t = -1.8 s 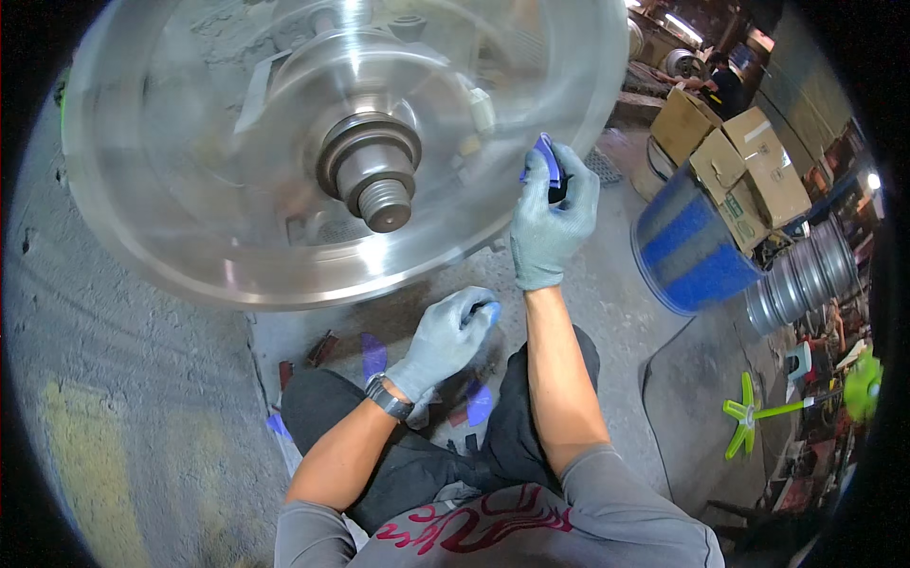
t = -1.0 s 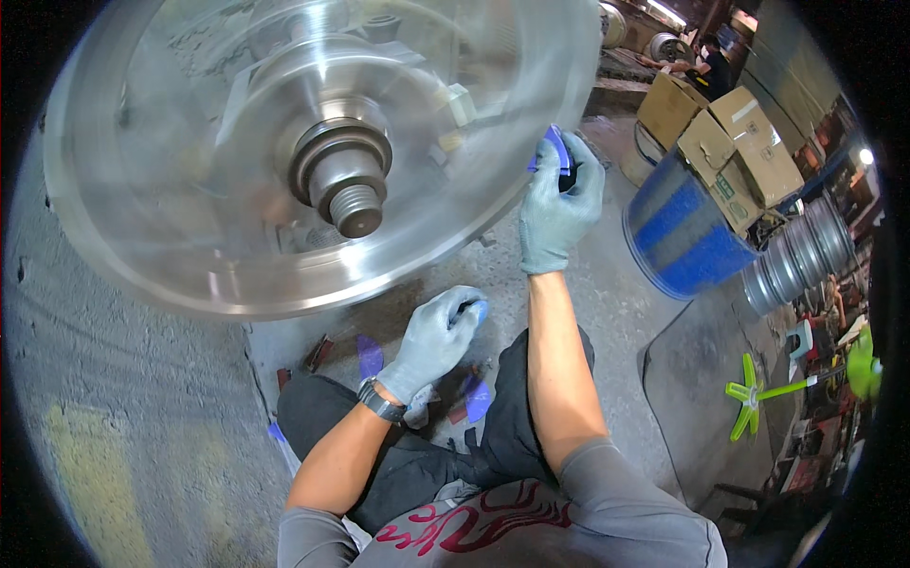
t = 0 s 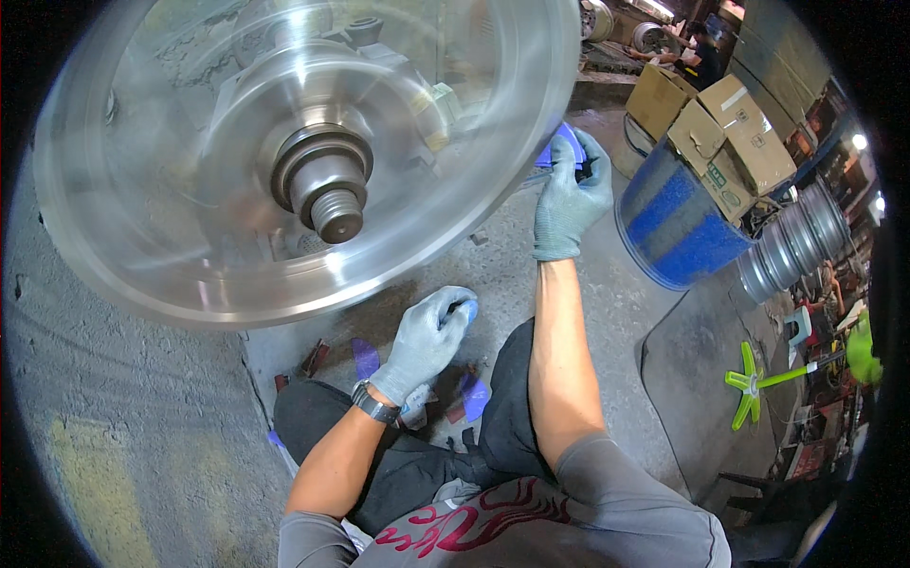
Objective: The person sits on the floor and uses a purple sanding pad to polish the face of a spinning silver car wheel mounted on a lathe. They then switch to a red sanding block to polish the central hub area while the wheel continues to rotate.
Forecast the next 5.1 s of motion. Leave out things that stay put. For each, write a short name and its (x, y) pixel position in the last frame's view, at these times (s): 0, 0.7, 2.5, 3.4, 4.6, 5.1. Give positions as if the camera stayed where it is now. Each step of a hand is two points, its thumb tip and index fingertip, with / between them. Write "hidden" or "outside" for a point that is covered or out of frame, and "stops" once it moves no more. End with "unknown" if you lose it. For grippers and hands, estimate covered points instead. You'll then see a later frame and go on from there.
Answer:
folded purple sanding pad: (563, 146) (549, 146) (529, 141) (449, 152) (506, 157) (443, 152)
right hand: (562, 137)/(573, 131) (545, 138)/(553, 132) (522, 138)/(534, 129) (436, 156)/(444, 134) (497, 152)/(506, 141) (432, 157)/(437, 133)

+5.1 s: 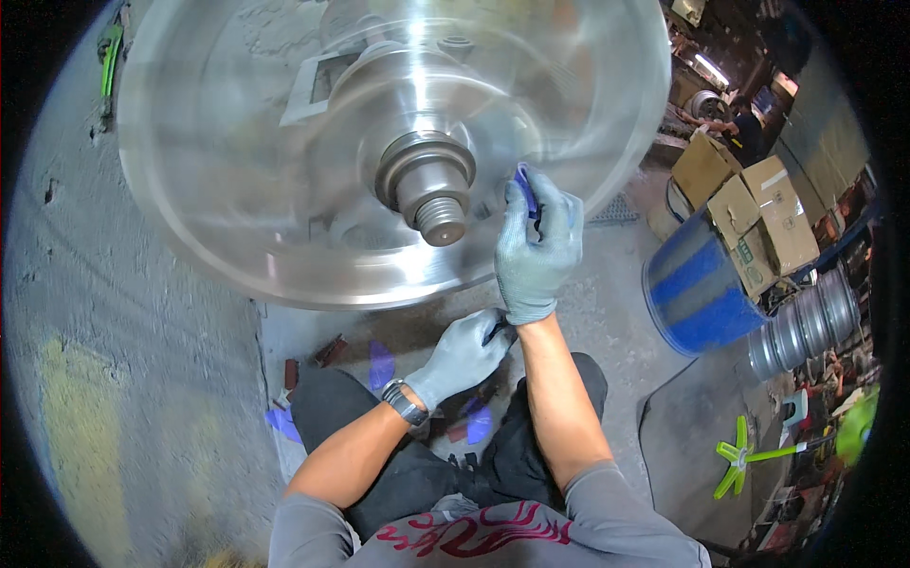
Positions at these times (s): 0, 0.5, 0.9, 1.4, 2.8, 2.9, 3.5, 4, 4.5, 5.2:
folded purple sanding pad: (526, 189) (518, 183) (554, 187) (543, 187) (611, 199) (612, 199) (618, 202) (616, 202) (598, 199) (546, 197)
right hand: (514, 190)/(526, 170) (509, 189)/(519, 166) (543, 185)/(556, 171) (536, 187)/(548, 171) (605, 196)/(614, 187) (607, 196)/(617, 187) (618, 198)/(624, 190) (616, 197)/(623, 190) (592, 194)/(600, 184) (538, 195)/(548, 178)

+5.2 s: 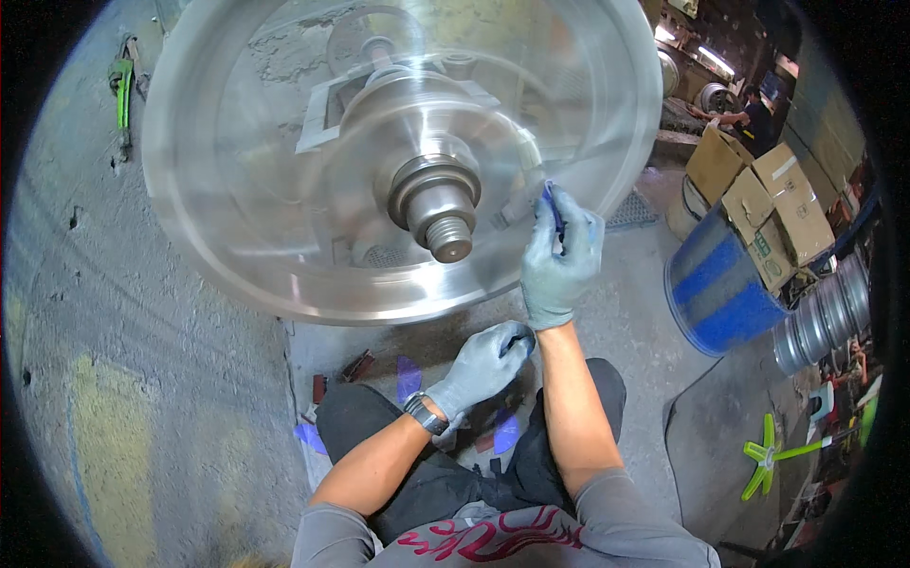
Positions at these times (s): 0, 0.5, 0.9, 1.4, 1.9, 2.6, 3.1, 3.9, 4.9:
folded purple sanding pad: (552, 207) (526, 204) (518, 201) (524, 201) (528, 203) (561, 202) (583, 202) (614, 205) (630, 207)
right hand: (544, 206)/(552, 188) (517, 207)/(524, 184) (511, 207)/(516, 185) (515, 199)/(526, 184) (521, 201)/(531, 184) (552, 198)/(565, 184) (576, 196)/(587, 187) (608, 198)/(618, 192) (632, 200)/(638, 194)

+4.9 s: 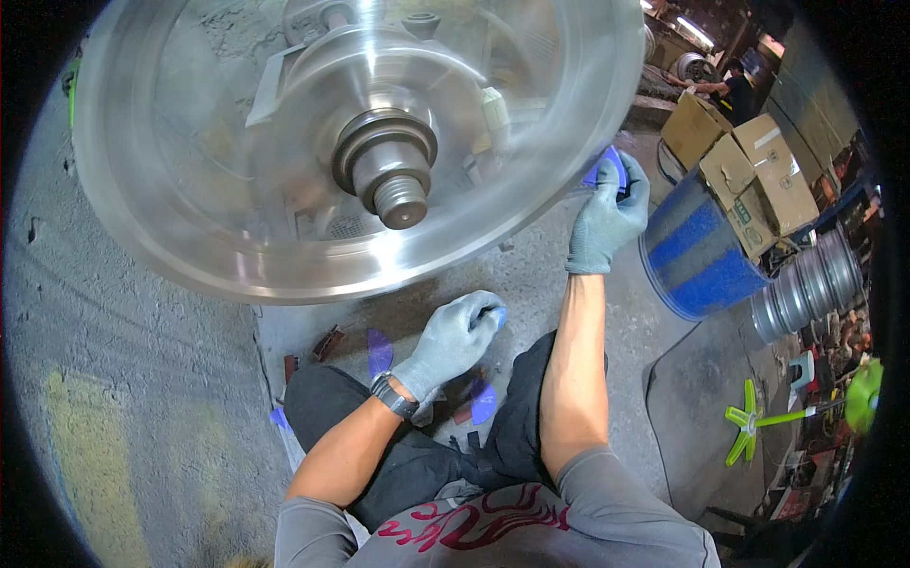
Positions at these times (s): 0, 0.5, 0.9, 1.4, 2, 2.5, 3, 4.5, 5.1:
folded purple sanding pad: (607, 168) (604, 167) (597, 166) (576, 161) (541, 159) (578, 155) (639, 239) (512, 302) (516, 287)
left hand: (496, 315)/(498, 307) (498, 316)/(498, 308) (499, 315)/(499, 308) (501, 315)/(501, 306) (503, 313)/(503, 305) (503, 313)/(503, 303) (516, 322)/(519, 294) (491, 287)/(502, 278) (477, 269)/(497, 277)
right hand: (610, 160)/(616, 154) (601, 158)/(613, 155) (591, 160)/(603, 153) (571, 156)/(583, 149) (532, 157)/(544, 143) (590, 176)/(614, 148) (621, 261)/(621, 242) (546, 301)/(536, 276) (538, 315)/(562, 262)

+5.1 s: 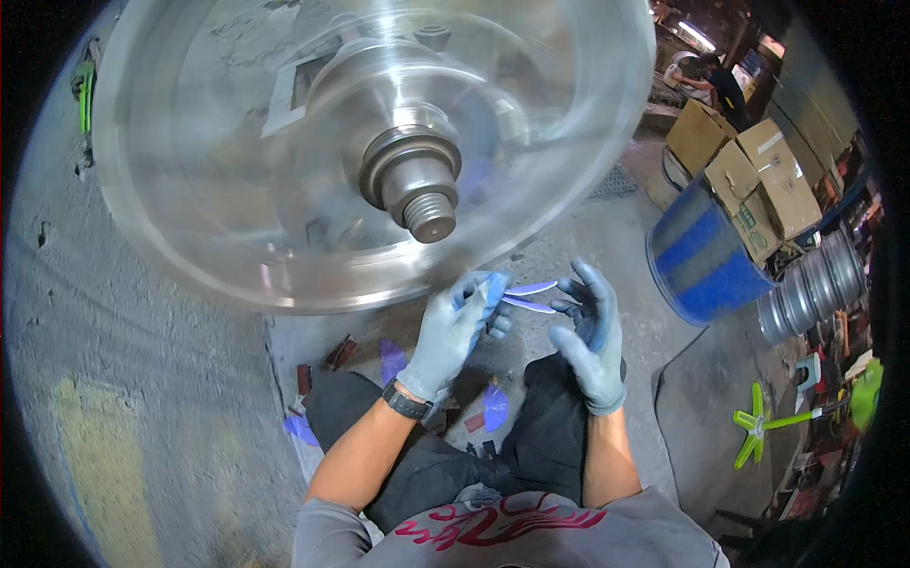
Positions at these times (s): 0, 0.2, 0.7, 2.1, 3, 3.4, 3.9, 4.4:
folded purple sanding pad: (526, 297) (523, 302) (517, 304) (549, 198) (512, 171) (499, 174) (538, 170) (560, 170)
left hand: (489, 280)/(507, 287) (497, 285)/(509, 306) (499, 295)/(486, 269) (503, 298)/(510, 297) (509, 301)/(509, 307) (505, 305)/(502, 310) (507, 304)/(513, 302) (510, 308)/(517, 304)
right hand: (548, 323)/(571, 272) (531, 314)/(536, 292) (541, 309)/(526, 301) (535, 205)/(541, 193) (502, 174)/(512, 184) (493, 178)/(502, 188) (528, 170)/(528, 187) (549, 166)/(554, 184)

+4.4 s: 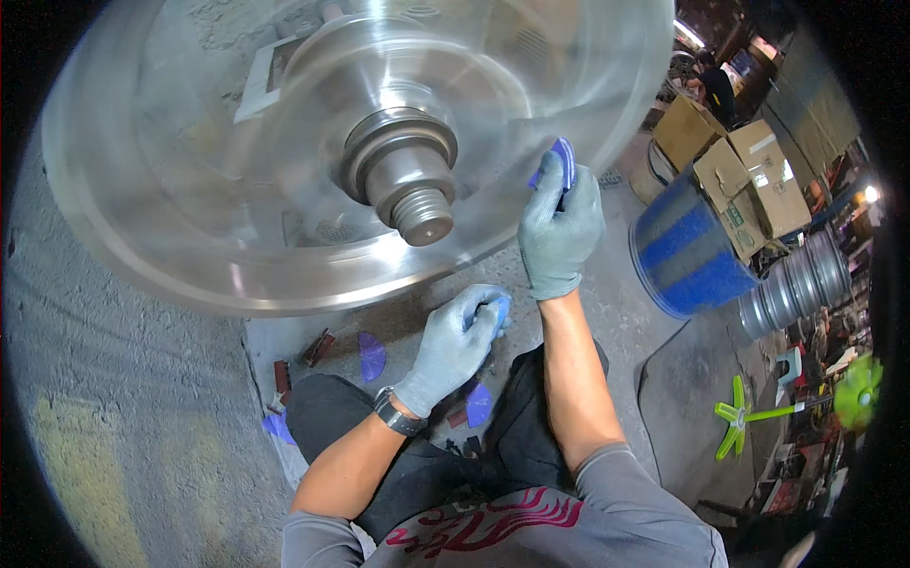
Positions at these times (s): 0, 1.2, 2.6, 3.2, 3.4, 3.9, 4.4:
folded purple sanding pad: (559, 163) (612, 171) (603, 175) (579, 174) (570, 174) (531, 170) (488, 168)
left hand: (500, 307)/(506, 302) (495, 310)/(502, 307) (496, 313)/(502, 308) (496, 310)/(502, 305) (496, 311)/(504, 307) (501, 310)/(500, 307) (496, 318)/(488, 317)
right hand: (548, 158)/(551, 178) (607, 168)/(602, 184) (598, 169)/(593, 187) (573, 169)/(570, 187) (563, 168)/(559, 188) (523, 167)/(521, 189) (480, 170)/(490, 186)

